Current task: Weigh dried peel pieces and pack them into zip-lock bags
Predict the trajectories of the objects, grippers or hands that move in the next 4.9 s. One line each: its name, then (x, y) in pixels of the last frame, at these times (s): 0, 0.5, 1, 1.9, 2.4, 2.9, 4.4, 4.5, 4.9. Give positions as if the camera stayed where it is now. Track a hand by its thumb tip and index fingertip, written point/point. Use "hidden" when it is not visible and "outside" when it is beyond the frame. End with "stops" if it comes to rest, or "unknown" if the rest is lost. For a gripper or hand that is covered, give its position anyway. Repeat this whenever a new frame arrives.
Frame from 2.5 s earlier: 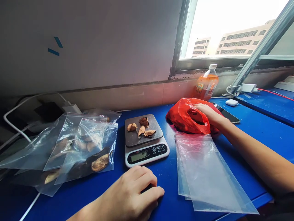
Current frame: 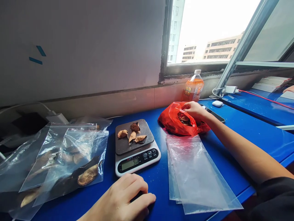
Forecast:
red plastic bag: (181, 120) (185, 120) (192, 120) (182, 122) (186, 121) (185, 121) (182, 123) stops
small tan dried peel: hidden hidden hidden hidden hidden hidden (147, 128) (146, 130) (142, 134)
left hand: (142, 199)/(154, 203) (144, 198)/(153, 202) (191, 140)/(193, 137) (175, 137)/(177, 141) (176, 133)/(178, 138) (176, 132)/(179, 139) (98, 159)/(106, 157) (97, 162)/(105, 159) (101, 171)/(112, 168)

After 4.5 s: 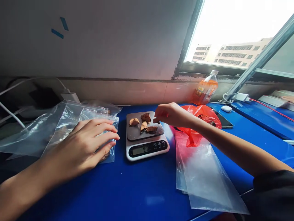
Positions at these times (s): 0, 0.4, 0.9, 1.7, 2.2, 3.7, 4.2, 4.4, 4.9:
clear zip-lock bag: (209, 176) (209, 176) (208, 166) (212, 169) (212, 178) stops
left hand: (112, 141)/(118, 141) (117, 150)/(125, 150) (112, 143)/(119, 141) (111, 146)/(119, 144) (107, 147)/(119, 144) (108, 146)/(120, 144) unknown
right hand: (158, 118)/(156, 119) (192, 105)/(193, 109) (191, 147)/(188, 143) (189, 146)/(183, 141) (196, 118)/(198, 122) (195, 116)/(193, 119) (189, 115)/(188, 117) (190, 115)/(189, 117) (194, 110)/(192, 112)

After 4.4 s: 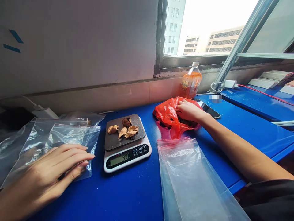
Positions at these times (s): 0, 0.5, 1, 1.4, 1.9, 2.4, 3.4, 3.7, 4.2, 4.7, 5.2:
thin dried peel fragment: hidden hidden hidden hidden hidden hidden (87, 152) (96, 158) (97, 164) (95, 166) (97, 164)
small dark peel sliver: hidden (179, 107) (185, 99) (167, 113) (157, 130) (156, 134) (146, 126) (144, 127) (143, 129) (141, 130) (140, 129)
left hand: (80, 164)/(93, 159) (79, 163)/(92, 160) (78, 166)/(93, 161) (78, 168)/(92, 163) (132, 125)/(137, 125) (133, 128)/(133, 129) (76, 154)/(87, 150) (84, 158)/(91, 158) (85, 163)/(90, 165) (85, 165)/(90, 166) (88, 165)/(93, 166)
right hand: (176, 112)/(176, 115) (178, 107)/(177, 109) (186, 103)/(183, 102) (171, 115)/(168, 117) (162, 131)/(158, 133) (161, 133)/(157, 135) (152, 124)/(148, 125) (150, 127)/(147, 128) (150, 128)/(146, 129) (147, 129)/(144, 131) (146, 129)/(142, 130)

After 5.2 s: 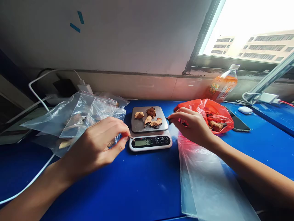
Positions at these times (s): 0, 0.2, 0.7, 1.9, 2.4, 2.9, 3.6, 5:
clear zip-lock bag: (213, 182) (213, 182) (213, 182) (213, 182) (213, 182) (210, 177) (207, 174) (178, 194)
thin dried peel fragment: (131, 138) (133, 137) (133, 139) (163, 184) (214, 111) hidden hidden hidden
small dark peel sliver: (168, 118) (161, 116) (157, 119) stops
left hand: (124, 136)/(128, 138) (124, 135)/(128, 138) (124, 137)/(130, 139) (150, 179)/(157, 194) (143, 160)/(153, 162) (136, 155)/(144, 160) (133, 155)/(147, 153) (146, 168)/(146, 167)
right hand: (172, 120)/(168, 121) (165, 115)/(161, 117) (201, 120)/(193, 122) (165, 184)/(171, 185) (219, 113)/(230, 118) (193, 143)/(194, 145) (189, 136)/(189, 142) (164, 153)/(162, 158)

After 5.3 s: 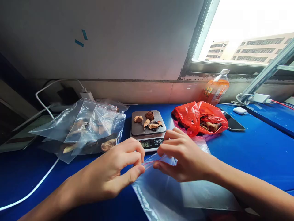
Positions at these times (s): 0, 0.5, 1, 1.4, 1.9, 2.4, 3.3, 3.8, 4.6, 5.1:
clear zip-lock bag: (163, 195) (129, 169) (133, 182) (134, 189) (131, 188) (131, 177) (115, 185) (119, 171) stops
dark brown dried peel: (150, 115) (150, 115) (149, 109) (133, 140) (134, 148) (133, 146) (123, 158) (111, 195) (112, 197) (120, 197)
rounded tan dried peel: (138, 119) (138, 119) (138, 119) (138, 119) (138, 119) (138, 119) hidden hidden (141, 116) (112, 188)
narrow pale dried peel: (147, 123) (147, 123) (147, 123) (145, 123) (144, 123) (143, 122) (131, 146) (122, 177) (133, 188) (136, 194)
left hand: (143, 165)/(137, 176) (106, 131)/(109, 137) (118, 142)/(121, 150) (119, 143)/(124, 150) (120, 145)/(124, 150) (117, 137)/(121, 141) (102, 127)/(108, 130) (97, 133)/(103, 139) (95, 131)/(100, 138) (95, 132)/(102, 139)
right hand: (155, 163)/(164, 160) (151, 106)/(151, 104) (150, 108)/(153, 108) (137, 138)/(136, 140) (137, 145)/(138, 149) (139, 121)/(135, 119) (132, 137)/(140, 141) (129, 115)/(134, 122) (139, 123)/(137, 107) (140, 110)/(136, 106)

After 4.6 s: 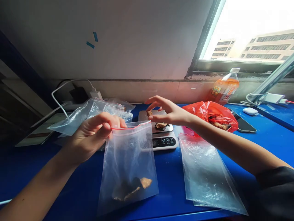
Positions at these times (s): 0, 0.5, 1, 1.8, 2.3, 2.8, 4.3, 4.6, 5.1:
clear zip-lock bag: (129, 166) (130, 167) (131, 168) (124, 185) (124, 184) (129, 160) (134, 161) (137, 162) (140, 172)
dark brown dried peel: (126, 190) (133, 190) hidden hidden hidden hidden hidden hidden hidden
rounded tan dried peel: (150, 114) (126, 181) (128, 186) (122, 200) (123, 199) (125, 167) (128, 173) (133, 171) (134, 184)
narrow pale dried peel: (145, 183) (149, 188) (145, 199) (134, 215) (135, 215) (131, 184) (136, 192) (141, 190) (136, 212)
curled brown dried peel: (161, 126) (161, 126) (162, 124) (130, 186) (131, 186) (134, 161) (136, 166) (140, 166) (142, 178)
small dark peel sliver: hidden hidden hidden (160, 123) (159, 124) (141, 127) hidden hidden hidden
left hand: (110, 127)/(113, 134) (110, 128)/(116, 135) (126, 123)/(128, 128) (116, 117)/(116, 121) (125, 140)/(123, 145) (130, 123)/(131, 126) (135, 124)/(131, 120) (137, 125)/(131, 120) (144, 132)/(142, 128)
right hand: (148, 121)/(145, 106) (150, 108)/(146, 105) (159, 126)/(160, 126) (162, 118)/(158, 115) (163, 123)/(159, 123) (147, 121)/(147, 121) (153, 134)/(155, 141) (157, 133)/(156, 125) (155, 142)/(149, 133)

